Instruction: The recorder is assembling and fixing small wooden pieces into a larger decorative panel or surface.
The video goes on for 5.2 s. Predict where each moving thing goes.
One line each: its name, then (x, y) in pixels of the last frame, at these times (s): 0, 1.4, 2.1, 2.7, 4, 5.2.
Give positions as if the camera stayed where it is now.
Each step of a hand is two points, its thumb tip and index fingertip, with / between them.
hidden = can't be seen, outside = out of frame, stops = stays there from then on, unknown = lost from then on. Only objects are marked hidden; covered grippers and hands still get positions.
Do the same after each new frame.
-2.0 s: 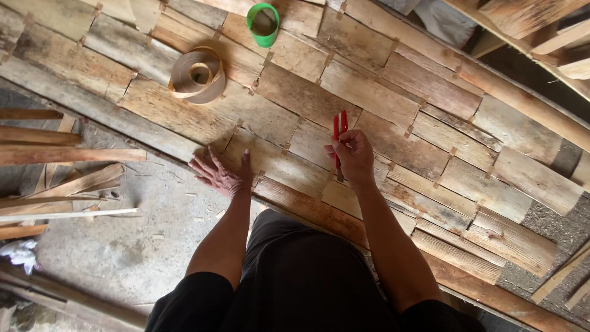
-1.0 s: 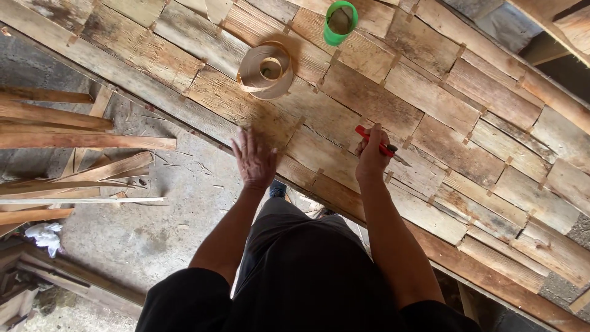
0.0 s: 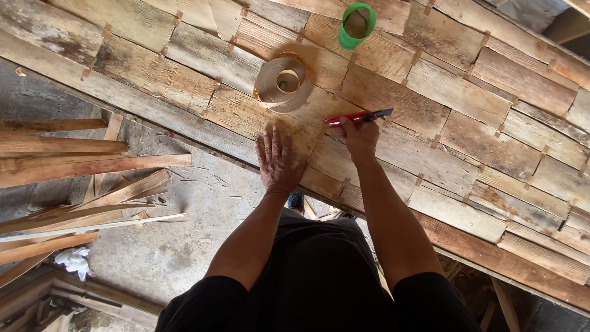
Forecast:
red utility knife: (358, 117) (344, 121) (378, 80) (374, 80) (390, 59) (430, 92)
right hand: (343, 118)/(345, 119) (333, 130)/(337, 132) (358, 83)/(363, 83) (358, 82)/(365, 83) (372, 63)/(381, 67) (419, 90)/(423, 96)

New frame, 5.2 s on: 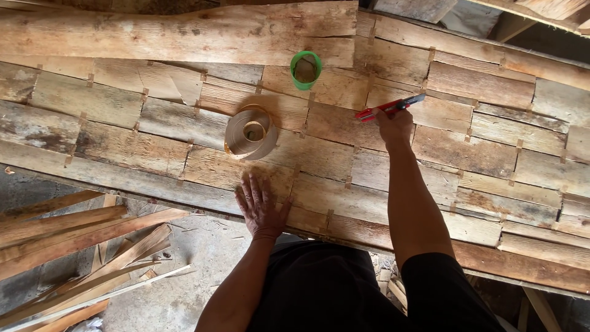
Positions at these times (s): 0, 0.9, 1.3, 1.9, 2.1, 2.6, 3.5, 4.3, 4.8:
red utility knife: (390, 107) (395, 108) (396, 131) (388, 141) (387, 140) (384, 150) (378, 174) (368, 178) (354, 199)
left hand: (291, 197)/(263, 175) (290, 197)/(262, 175) (291, 198)/(263, 176) (290, 199)/(262, 176) (291, 199)/(262, 177) (290, 200)/(262, 177) (288, 202)/(258, 178) (289, 209)/(259, 179) (317, 257)/(311, 222)
right hand: (379, 107)/(385, 112) (379, 108)/(386, 111) (377, 130)/(383, 135) (369, 140)/(375, 142) (369, 140)/(374, 143) (371, 150)/(375, 154) (360, 173)/(365, 176) (357, 178)/(363, 182) (339, 206)/(345, 204)

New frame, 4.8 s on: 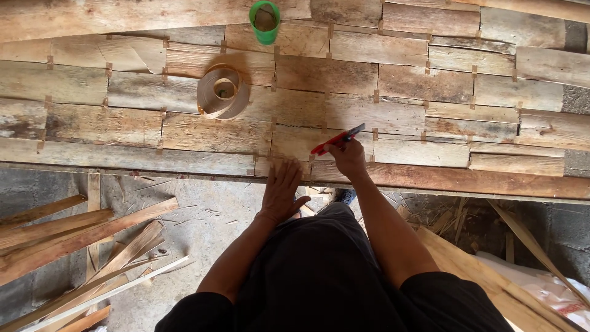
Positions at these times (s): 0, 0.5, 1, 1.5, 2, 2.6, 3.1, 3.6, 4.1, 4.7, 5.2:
red utility knife: (337, 140) (338, 147) (335, 156) (404, 149) (400, 145) (401, 151) (401, 146) (399, 126) (405, 116) (404, 124) (402, 125)
left hand: (311, 198)/(300, 165) (312, 200)/(303, 171) (316, 198)/(307, 169) (331, 193)/(318, 165) (354, 203)/(361, 170) (359, 208)/(362, 169) (364, 211)/(360, 169) (363, 209)/(360, 168) (364, 206)/(362, 170) (360, 202)/(360, 171) (357, 202)/(359, 169)
right hand: (325, 148)/(330, 147) (326, 154)/(332, 154) (326, 164)/(331, 163) (387, 148)/(389, 150) (387, 148)/(390, 149) (386, 158)/(389, 161) (391, 150)/(395, 151) (390, 128)/(393, 129) (388, 120)/(394, 123) (391, 131)/(394, 132) (393, 129)/(396, 130)

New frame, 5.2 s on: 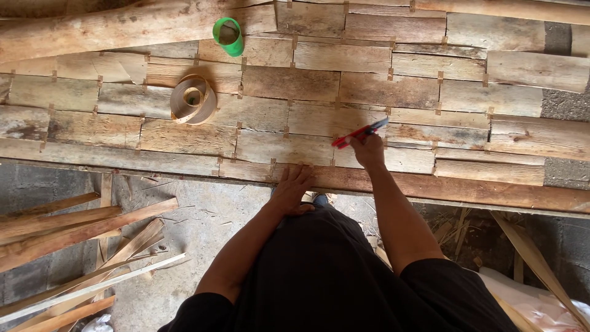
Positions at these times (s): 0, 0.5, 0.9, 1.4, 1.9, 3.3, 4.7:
red utility knife: (360, 134) (365, 135) (392, 136) (411, 141) (411, 134) (369, 100) (366, 105)
left hand: (312, 210)/(315, 177) (311, 211)/(314, 178) (312, 210)/(314, 178) (314, 206)/(314, 179) (316, 201)/(314, 175) (316, 171)/(319, 139) (318, 173)/(319, 141)
right hand: (350, 137)/(356, 139) (351, 139)/(357, 141) (379, 137)/(385, 140) (396, 142)/(402, 146) (394, 136)/(399, 137) (353, 104)/(360, 106) (350, 112)/(358, 113)

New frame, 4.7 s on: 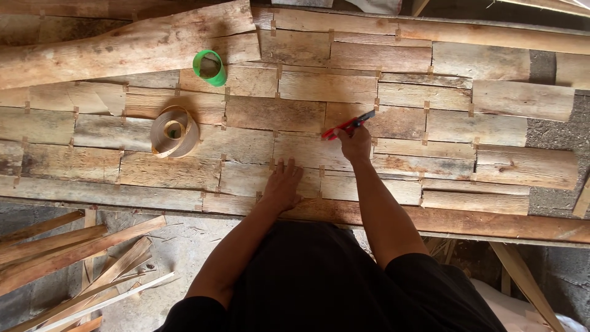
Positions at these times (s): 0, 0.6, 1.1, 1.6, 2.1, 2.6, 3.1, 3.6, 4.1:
red utility knife: (348, 125) (406, 133) (408, 139) (407, 136) (409, 127) (406, 108) (410, 100) (411, 91) (354, 57)
right hand: (333, 133)/(341, 134) (391, 129)/(398, 133) (394, 136)/(398, 139) (393, 135)/(397, 138) (393, 124)/(399, 126) (389, 108)/(398, 112) (396, 97)/(402, 101) (396, 88)/(403, 91) (343, 63)/(347, 63)

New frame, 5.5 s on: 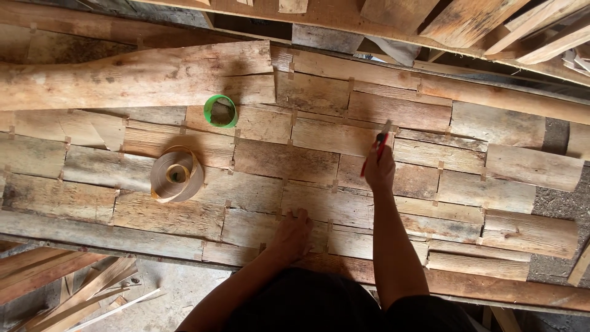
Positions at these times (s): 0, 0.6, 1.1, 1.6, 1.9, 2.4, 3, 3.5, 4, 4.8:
red utility knife: (377, 149) (358, 169) (348, 166) (337, 163) stops
left hand: (314, 248)/(307, 219) (313, 200)/(306, 185) (250, 150)/(239, 141) (257, 186)/(250, 173) (256, 184)/(250, 172) (262, 182)/(259, 171) (262, 183)/(257, 172) (264, 186)/(257, 174) (266, 185)/(258, 175) (270, 185)/(261, 176)
right hand: (374, 147)/(375, 149) (358, 174)/(364, 171) (325, 153)/(335, 140) (345, 112)/(341, 97) (344, 113)/(343, 107) (353, 114)/(344, 111) (215, 140)/(208, 103) (220, 128)/(212, 114) (218, 131)/(209, 100) (338, 122)/(352, 102)

